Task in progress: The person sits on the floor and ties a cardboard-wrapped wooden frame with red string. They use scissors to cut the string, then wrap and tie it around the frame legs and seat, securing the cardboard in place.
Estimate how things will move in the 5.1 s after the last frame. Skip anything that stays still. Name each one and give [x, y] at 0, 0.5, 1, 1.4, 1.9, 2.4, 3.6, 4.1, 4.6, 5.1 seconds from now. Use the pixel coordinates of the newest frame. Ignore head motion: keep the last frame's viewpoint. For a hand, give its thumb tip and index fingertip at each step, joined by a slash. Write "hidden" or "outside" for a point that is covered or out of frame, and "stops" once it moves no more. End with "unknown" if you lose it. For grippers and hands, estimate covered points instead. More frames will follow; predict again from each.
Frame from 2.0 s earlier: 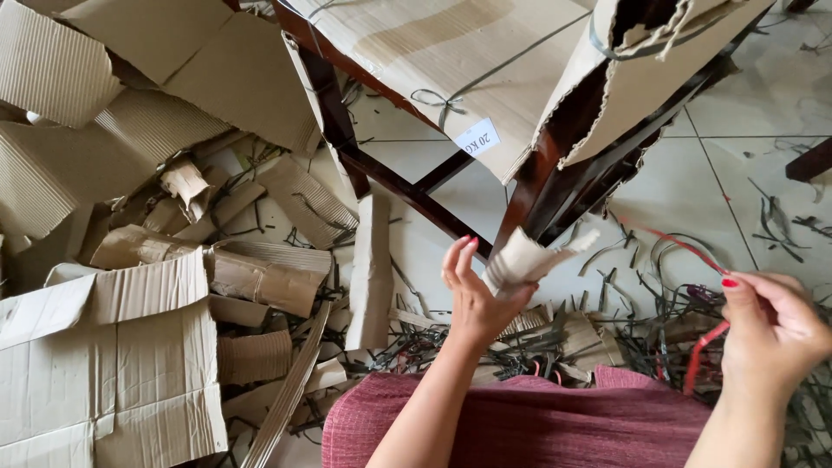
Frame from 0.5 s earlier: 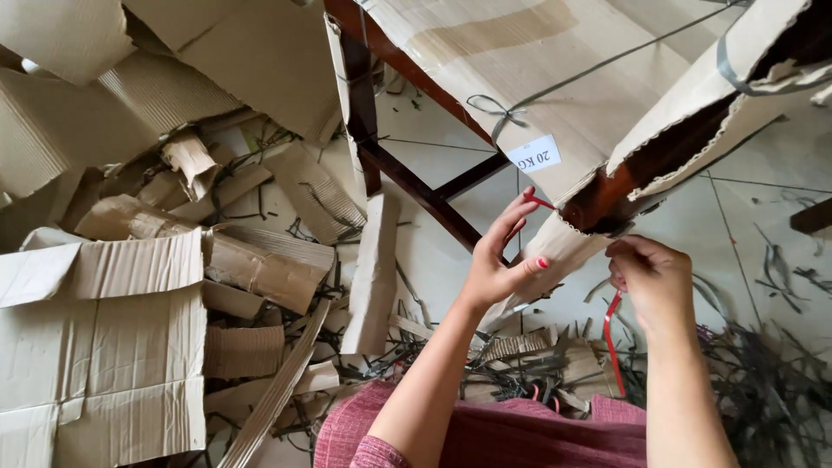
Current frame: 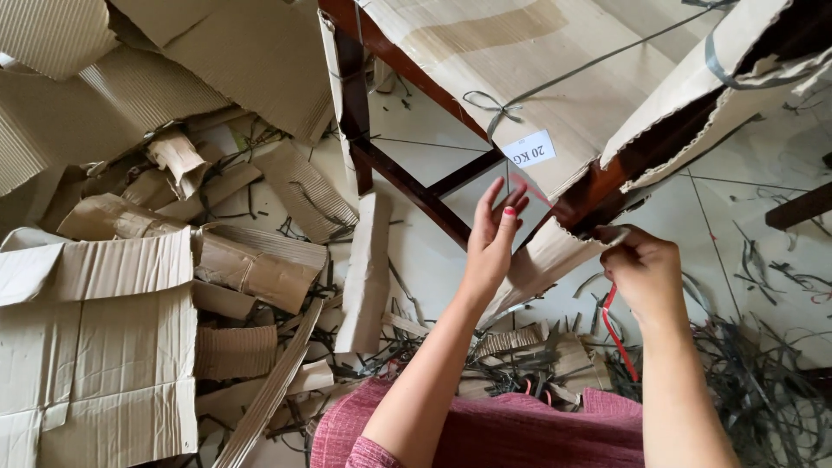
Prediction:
red string: [608, 266] [557, 296] [564, 286] [556, 276] [498, 241] [525, 242] [537, 266] [588, 258] [578, 274] [577, 271]
corrugated cardboard leg sleeve: [546, 259] [558, 270] [536, 253] [532, 246] [528, 256] [548, 235] stops
left hand: [510, 212]/[501, 180] [509, 213]/[514, 197] [478, 223]/[479, 211] [472, 226]/[475, 215] [463, 243]/[470, 232] [512, 245]/[522, 233] [562, 300]/[568, 252] [561, 266]/[566, 259] [559, 272]/[563, 269] [561, 273]/[565, 265]
right hand: [616, 258]/[593, 235] [620, 267]/[610, 235] [538, 266]/[591, 258] [546, 257]/[573, 261] [542, 248]/[591, 252] [551, 255]/[573, 264] [564, 287]/[561, 279] [604, 281]/[599, 272] [565, 277]/[554, 276] [569, 284]/[579, 270]

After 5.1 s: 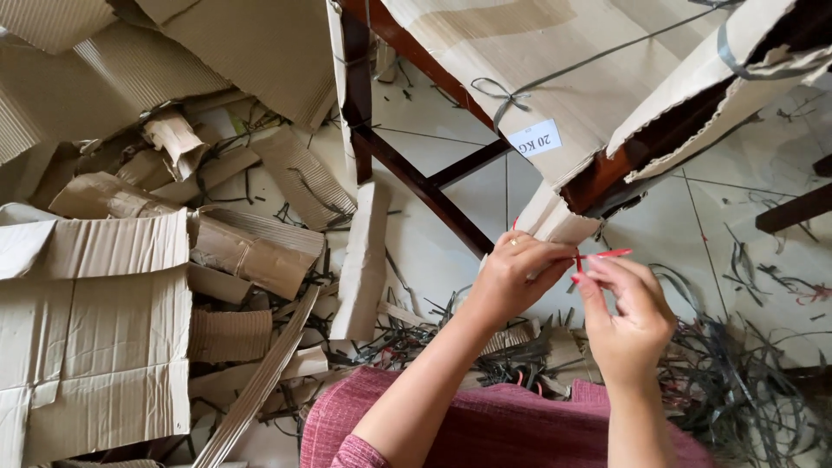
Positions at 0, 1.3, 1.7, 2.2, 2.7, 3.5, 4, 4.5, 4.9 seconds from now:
red string: [585, 259] [566, 252] [554, 237] [574, 236] [559, 246] [563, 253] [551, 247] [557, 249] [565, 259]
left hand: [568, 261]/[572, 253] [563, 252]/[564, 250] [559, 245]/[558, 238] [549, 265]/[548, 226] [552, 251]/[549, 248] [556, 253]/[545, 252] [513, 231]/[510, 252] [540, 250]/[533, 267] [566, 285]/[559, 250]
right hand: [577, 272]/[588, 258] [562, 257]/[569, 259] [574, 250]/[562, 256] [568, 245]/[567, 245] [567, 254]/[558, 259] [569, 250]/[570, 248] [586, 241]/[588, 236] [572, 276]/[567, 278] [572, 273]/[566, 279]

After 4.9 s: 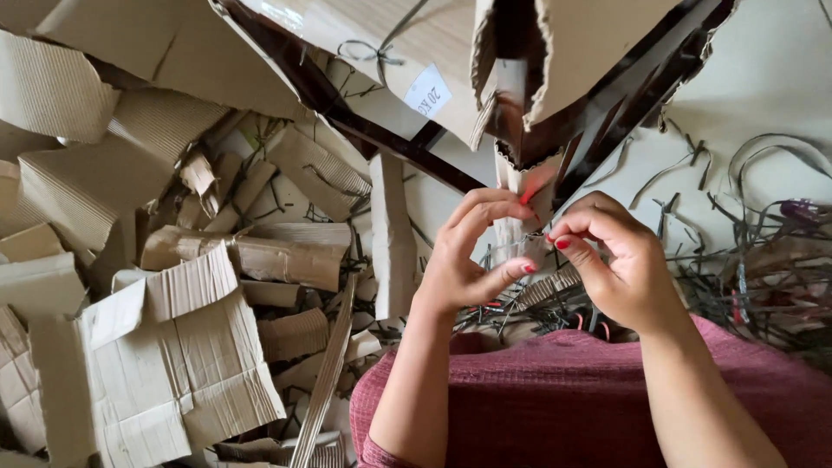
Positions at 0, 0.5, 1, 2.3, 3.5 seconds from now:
red string: [537, 218] [534, 254] [524, 210] [519, 206] [518, 200]
left hand: [532, 258]/[525, 211] [514, 220]/[530, 214] [517, 212]/[513, 197] [517, 207]/[520, 204] [509, 209]/[515, 217]
right hand: [555, 230]/[551, 239] [522, 254]/[534, 228] [533, 211]/[537, 217] [520, 213]/[523, 218] [535, 208]/[528, 206]

